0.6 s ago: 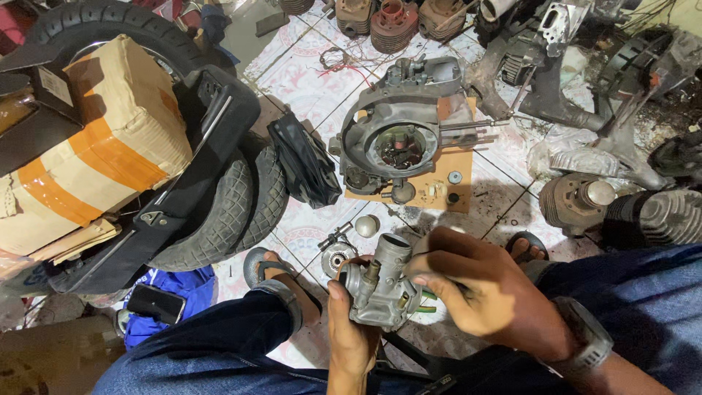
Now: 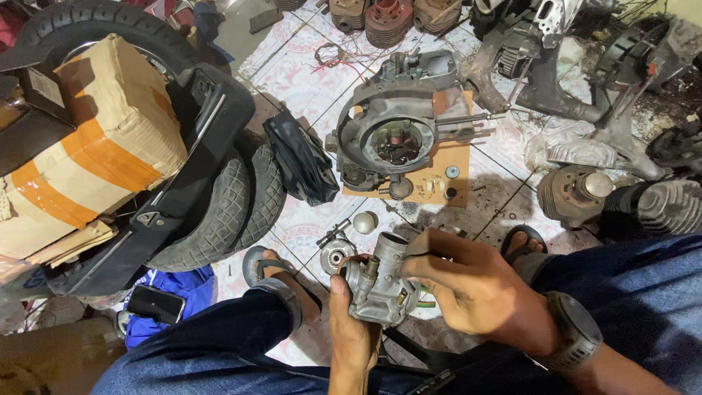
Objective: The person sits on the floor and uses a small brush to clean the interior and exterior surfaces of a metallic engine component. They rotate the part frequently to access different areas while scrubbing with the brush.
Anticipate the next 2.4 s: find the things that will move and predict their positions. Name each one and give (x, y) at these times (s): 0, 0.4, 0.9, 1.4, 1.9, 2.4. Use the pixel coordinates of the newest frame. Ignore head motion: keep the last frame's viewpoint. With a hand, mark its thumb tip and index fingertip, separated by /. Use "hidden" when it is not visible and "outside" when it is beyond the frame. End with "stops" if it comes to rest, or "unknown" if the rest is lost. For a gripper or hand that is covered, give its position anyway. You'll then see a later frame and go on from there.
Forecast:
left hand: (335, 285)/(370, 264) (331, 287)/(366, 264) (334, 288)/(370, 268) (346, 309)/(370, 273) (347, 309)/(365, 272) (340, 293)/(367, 275)
right hand: (420, 275)/(401, 277) (416, 276)/(407, 281) (426, 284)/(404, 282) (423, 280)/(410, 282) (427, 286)/(399, 285) (423, 296)/(396, 294)

